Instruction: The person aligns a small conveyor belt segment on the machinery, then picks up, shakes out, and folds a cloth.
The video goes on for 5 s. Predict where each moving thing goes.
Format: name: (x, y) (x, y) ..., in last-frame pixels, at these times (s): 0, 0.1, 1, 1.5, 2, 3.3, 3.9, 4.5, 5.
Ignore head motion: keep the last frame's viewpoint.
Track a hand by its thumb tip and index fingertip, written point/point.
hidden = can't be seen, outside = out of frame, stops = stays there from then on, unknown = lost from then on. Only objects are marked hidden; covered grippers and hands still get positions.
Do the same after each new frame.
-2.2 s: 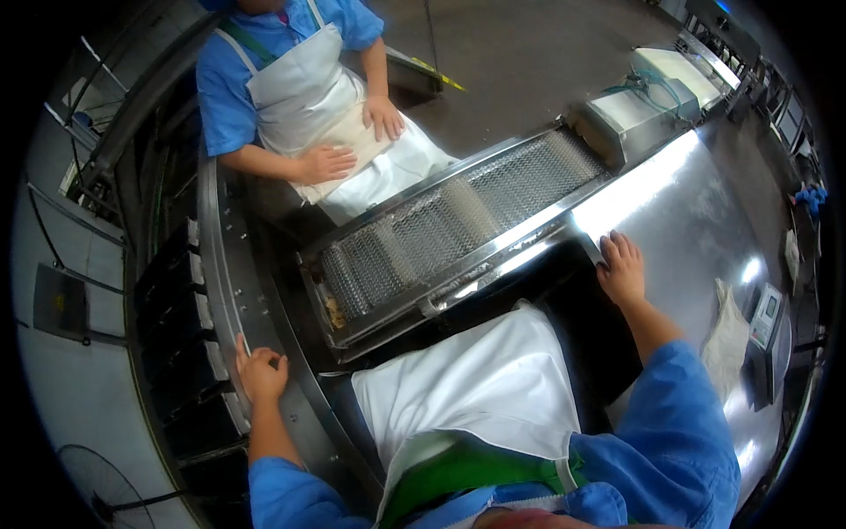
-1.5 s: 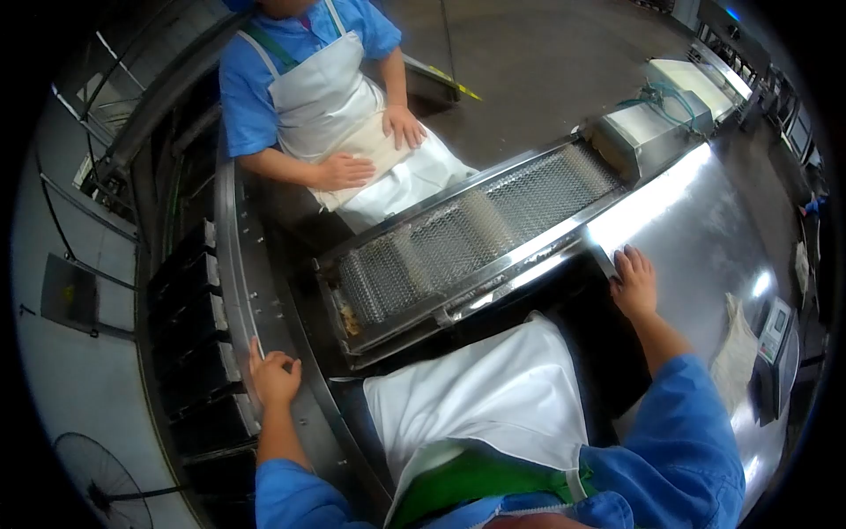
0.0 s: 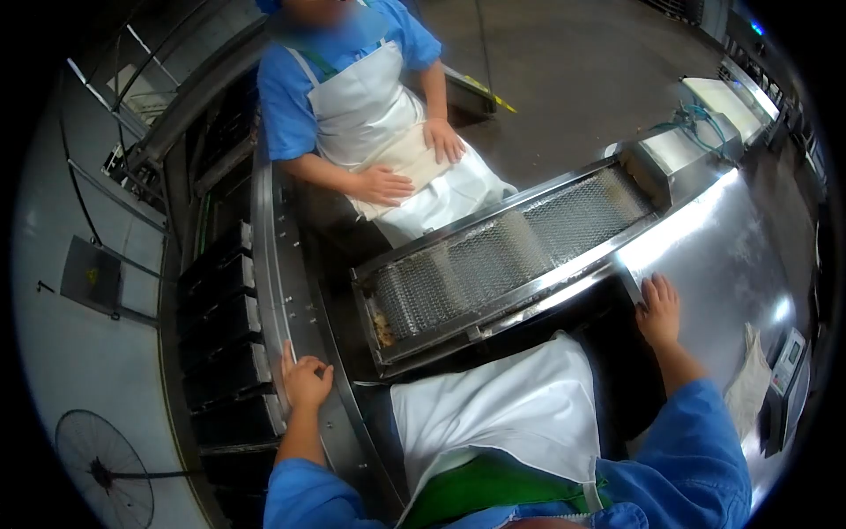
left hand: (328, 369)/(324, 372) (328, 369)/(324, 371) (329, 369)/(323, 371) (326, 358)/(320, 359) (322, 344)/(316, 346) stops

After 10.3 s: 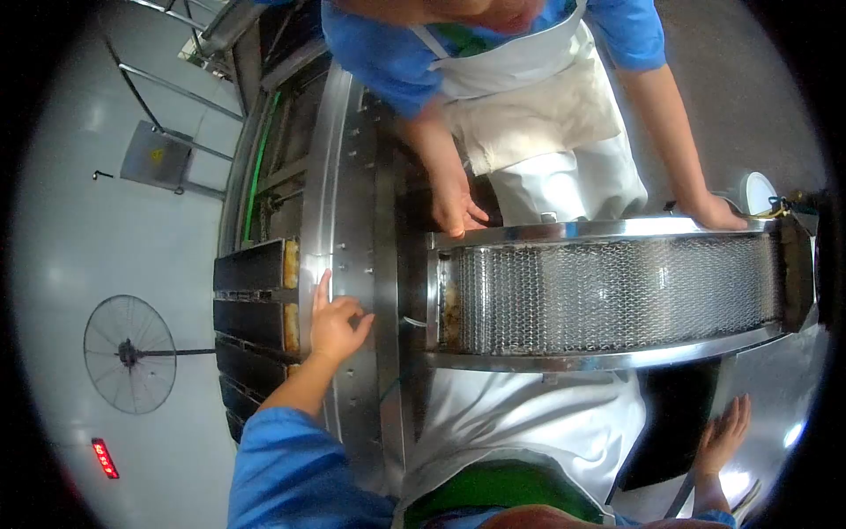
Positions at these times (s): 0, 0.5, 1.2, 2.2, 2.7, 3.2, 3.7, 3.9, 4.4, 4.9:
left hand: (367, 318)/(358, 319) (367, 316)/(359, 316) (367, 317)/(357, 318) (370, 316)/(358, 318) (371, 319)/(359, 318) (370, 317)/(358, 318) (374, 325)/(363, 316) (377, 349)/(366, 336) (375, 360)/(367, 352) (376, 359)/(367, 350)
right hand: (719, 421)/(738, 399) (720, 426)/(739, 401) (719, 429)/(738, 402) (718, 425)/(738, 400) (718, 427)/(737, 400) (717, 429)/(736, 403) (712, 427)/(735, 410) (720, 432)/(736, 424) unknown

